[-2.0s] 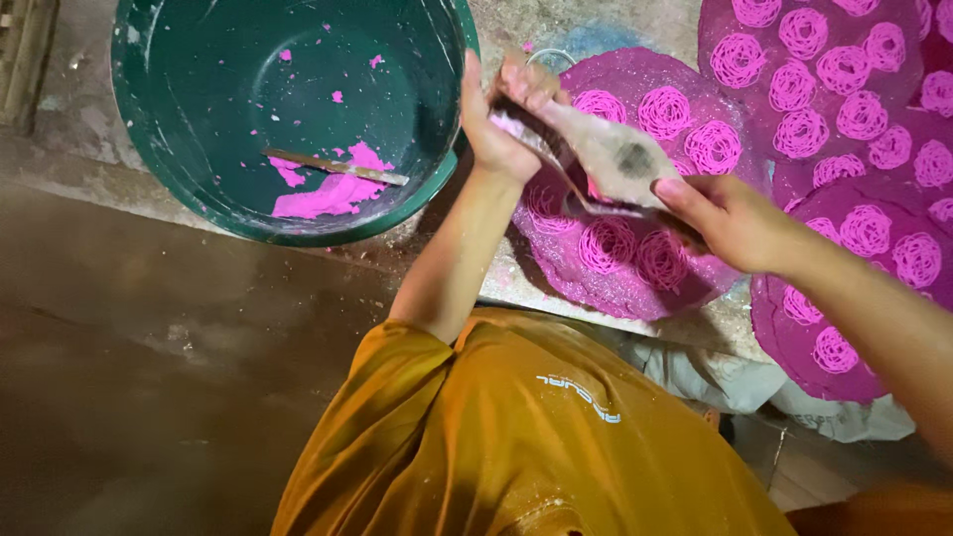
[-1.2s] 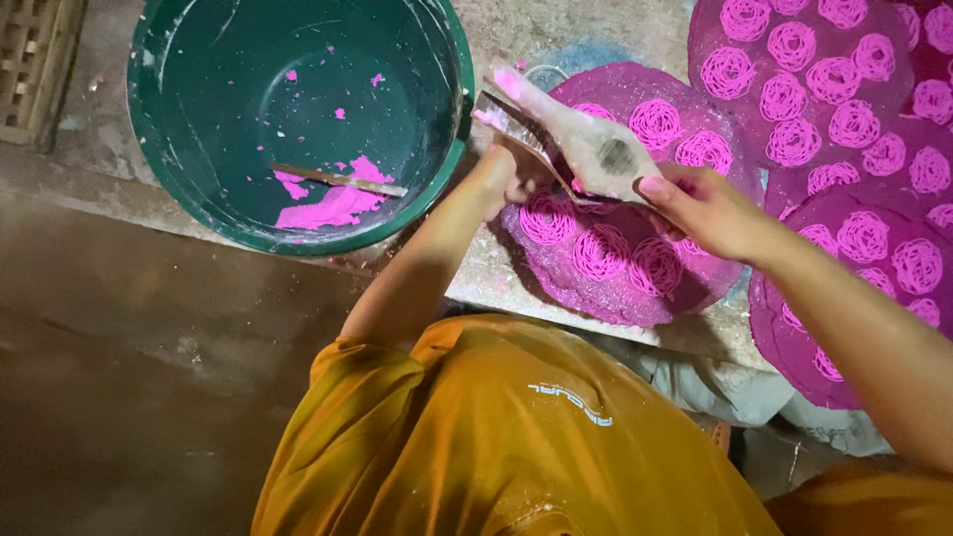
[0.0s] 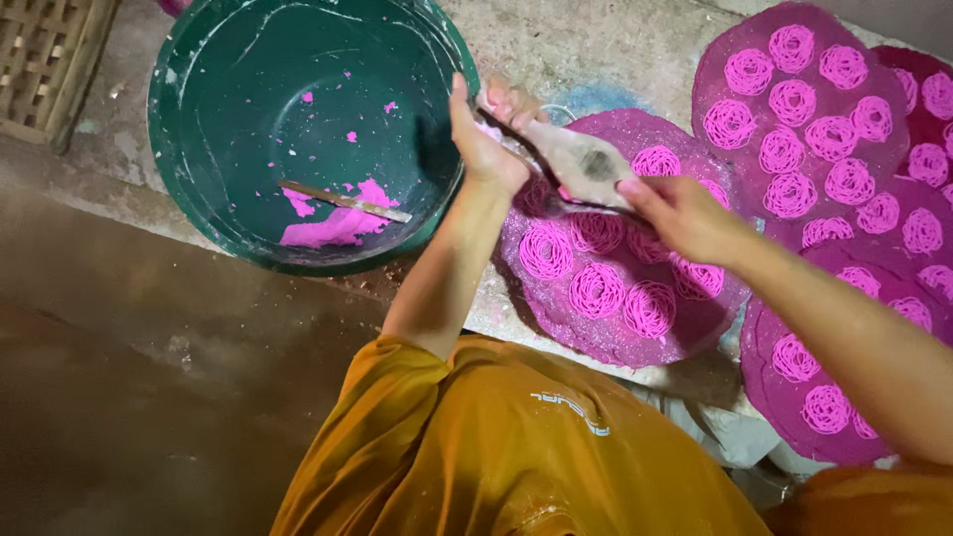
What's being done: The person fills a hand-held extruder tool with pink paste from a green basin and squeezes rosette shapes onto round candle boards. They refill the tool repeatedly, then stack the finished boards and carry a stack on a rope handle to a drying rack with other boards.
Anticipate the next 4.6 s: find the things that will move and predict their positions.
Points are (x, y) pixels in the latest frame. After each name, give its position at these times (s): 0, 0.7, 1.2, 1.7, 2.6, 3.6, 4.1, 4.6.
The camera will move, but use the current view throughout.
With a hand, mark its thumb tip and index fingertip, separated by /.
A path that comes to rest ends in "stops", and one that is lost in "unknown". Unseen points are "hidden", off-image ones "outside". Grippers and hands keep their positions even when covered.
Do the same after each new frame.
metal hand extruder press: (575, 161) (586, 129) (608, 82) (533, 63) (494, 67) stops
left hand: (456, 74)/(490, 107) (474, 52)/(507, 69) (509, 154)/(513, 112) (413, 292)/(428, 276) (595, 434)/(606, 428) (695, 382)/(694, 348) (787, 505)/(750, 480) outside/(844, 525)
right hand: (624, 186)/(628, 209) (639, 162)/(648, 182) (645, 132)/(648, 147) (539, 96)/(582, 59) (670, 509)/(682, 501) outside outside outside

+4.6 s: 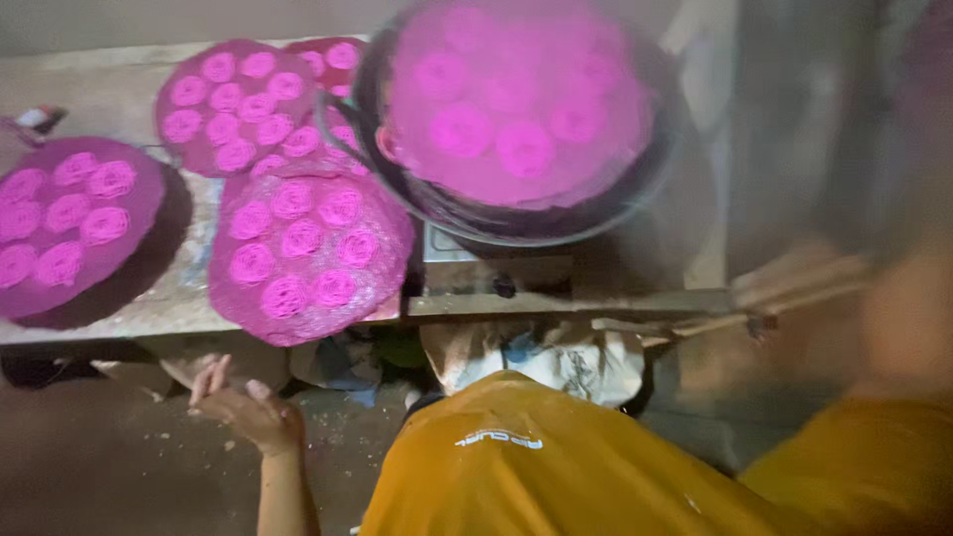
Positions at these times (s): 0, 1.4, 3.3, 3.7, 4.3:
green rope tray carrier: hidden (351, 118) outside outside outside
pink sheet with nine rosettes: (514, 101) (514, 101) (145, 167) outside outside
small pink spacer cup: (386, 143) (386, 143) (34, 427) outside outside
left hand: (251, 382)/(211, 373) (325, 147)/(354, 152) unknown
right hand: outside/(937, 22) (715, 254)/(733, 234) (60, 3)/outside outside outside

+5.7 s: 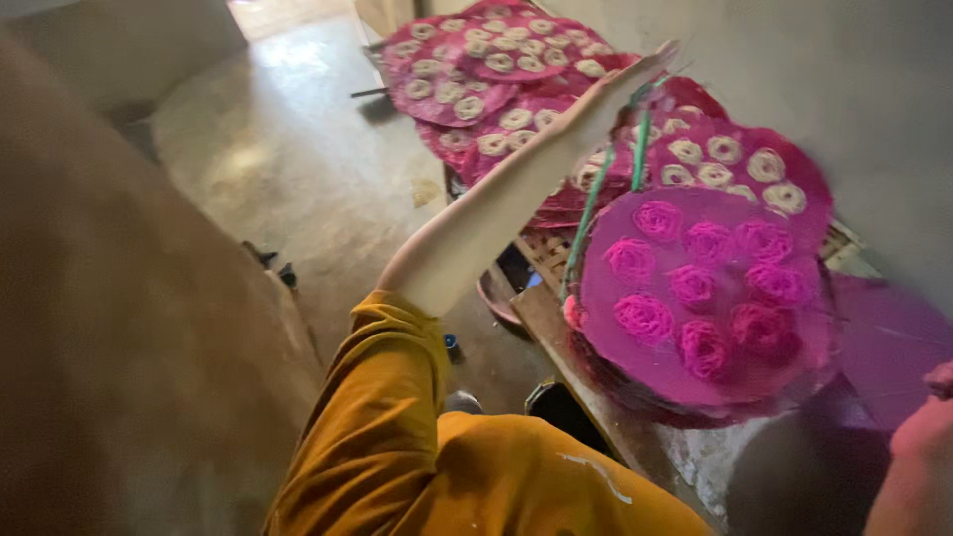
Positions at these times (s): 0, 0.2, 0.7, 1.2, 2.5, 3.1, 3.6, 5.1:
green rope tray carrier: (618, 156) (573, 180) (491, 247) stops
pink sheet with nine rosettes: (700, 295) (690, 319) (662, 383) (656, 381) (708, 376) (521, 109) (506, 134) (506, 134)
round woven bamboo tray: hidden hidden hidden hidden hidden (667, 286) (665, 318) (941, 482)
small pink spacer cup: (573, 311) (558, 303) (546, 343) stops
left hand: (662, 52)/(680, 70) (564, 97)/(591, 105) (473, 230)/(481, 214) (603, 260)/(613, 243) (664, 250)/(664, 242) (422, 58)/(410, 40) (435, 188)/(435, 177) (552, 306)/(585, 271)
right hand: outside/(945, 379) (916, 420)/(923, 423) outside (769, 449)/(800, 466) (841, 450)/(859, 471) (676, 85)/(695, 67) (698, 345)/(734, 343) outside

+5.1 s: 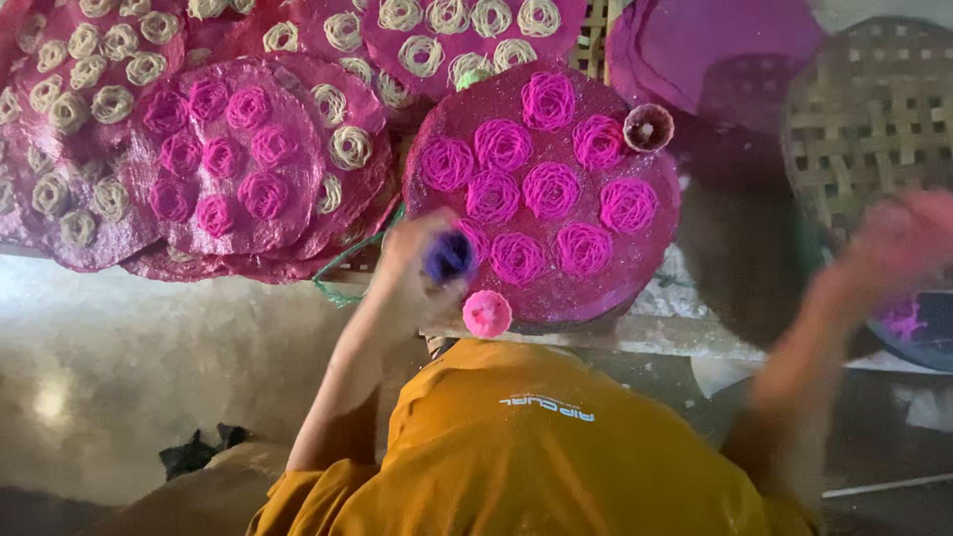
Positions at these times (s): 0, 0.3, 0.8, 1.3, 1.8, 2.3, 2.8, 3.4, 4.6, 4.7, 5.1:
dark red sheet with ten rosettes: (543, 194) (543, 194) (543, 194) (543, 194) (544, 184) (564, 189) (569, 182) outside (323, 72) stops
round woven bamboo tray: hidden hidden hidden hidden hidden hidden hidden (554, 195) (917, 171) (926, 179) (901, 153)
small dark blue spacer cup: (448, 256) (499, 316) (543, 306) hidden hidden hidden hidden hidden hidden hidden hidden
small brown spacer cup: (648, 128) (646, 126) (555, 304) (726, 201) hidden hidden hidden hidden hidden hidden (732, 211)
left hand: (459, 283)/(450, 223) (501, 349)/(513, 286) (541, 340)/(536, 242) (408, 173)/(397, 151) (424, 137)/(419, 125) (477, 90)/(489, 70) (506, 81)/(508, 63) outside (482, 228)/(484, 198) (482, 228)/(482, 201) (461, 135)/(442, 97)
right hand: (870, 198)/(901, 195) (622, 135)/(675, 76) (542, 337)/(548, 270) (696, 187)/(758, 156) (675, 194)/(690, 193) (691, 204)/(701, 204) (687, 219)/(698, 220) outside outside outside (767, 182)/(810, 150)

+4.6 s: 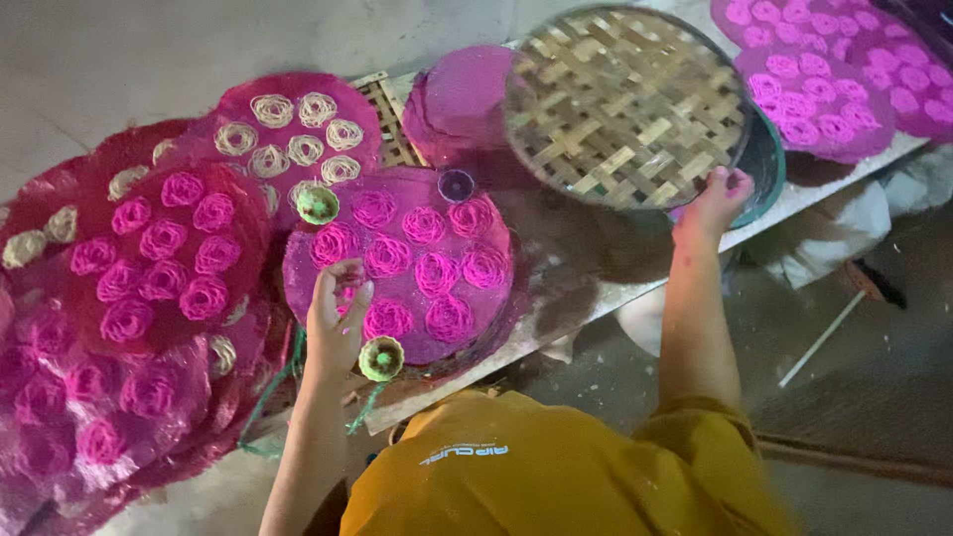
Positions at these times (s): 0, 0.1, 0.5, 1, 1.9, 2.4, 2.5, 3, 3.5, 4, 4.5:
purple-pink sheet with ten rosettes: (402, 268) (402, 268) (402, 268) (402, 268) (402, 268) (402, 268) (402, 268) (402, 268) (402, 268) (407, 239) (409, 228)
round woven bamboo tray: (625, 107) (637, 111) (606, 100) stops
small light green spacer cup: (316, 204) (316, 204) (316, 204) (315, 190) (433, 281) (445, 220) (447, 209) (457, 154) stops
small yellow-green spacer cup: (381, 359) (381, 359) (381, 359) (381, 359) (433, 291) hidden hidden hidden hidden hidden hidden
small dark blue spacer cup: (456, 186) (456, 186) (456, 186) (446, 148) (446, 281) (546, 163) hidden hidden hidden hidden hidden
left hand: (369, 286)/(359, 262) (370, 287)/(359, 266) (317, 227)/(286, 206) (309, 180)/(276, 153) (413, 272)/(423, 256) (312, 302)/(277, 286) (312, 304)/(279, 286) (378, 322)/(377, 306) (381, 338)/(380, 325) (320, 311)/(289, 292) (305, 260)/(290, 251)
right hand: (729, 151)/(739, 148) (732, 143)/(741, 140) (547, 153)/(557, 122) (429, 154)/(432, 115) (426, 307)/(417, 250) (520, 179)/(561, 140) (510, 184)/(530, 148) (496, 205)/(501, 187) (505, 212)/(505, 199) (471, 175)/(481, 165) (473, 160)/(480, 159)

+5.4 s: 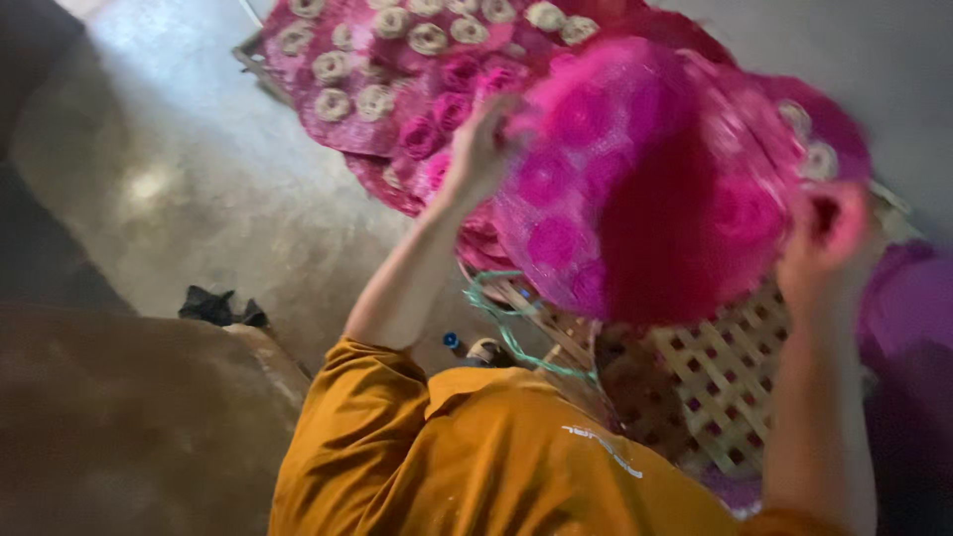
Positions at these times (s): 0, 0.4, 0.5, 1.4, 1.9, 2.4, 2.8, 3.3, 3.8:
purple-pink sheet with ten rosettes: (640, 182) (397, 70) (392, 112) stops
round woven bamboo tray: (715, 380) (715, 380) (715, 380) (708, 390) outside outside stops
small orange spacer cup: hidden hidden hidden hidden hidden (650, 312) (560, 385) (588, 384) (689, 472)
small yellow-orange spacer cup: hidden hidden hidden hidden (791, 491) (791, 491) outside (858, 527) outside
small lavender-blue spacer cup: hidden hidden hidden hidden (596, 387) (596, 387) (587, 392) (609, 396) (714, 493)
left hand: (533, 128)/(538, 97) (258, 19)/(245, 10) (310, 102)/(304, 99) (580, 307)/(593, 284) (752, 317)/(770, 261) (648, 335)/(653, 317) (564, 411)/(591, 373) (592, 419)/(618, 363) (663, 502)/(742, 426)
right hand: (795, 205)/(806, 210) outside (613, 79)/(621, 58) (803, 504)/(788, 491) outside (771, 511)/(834, 505) (796, 525)/outside (839, 477)/(928, 516) (685, 493)/(701, 455)

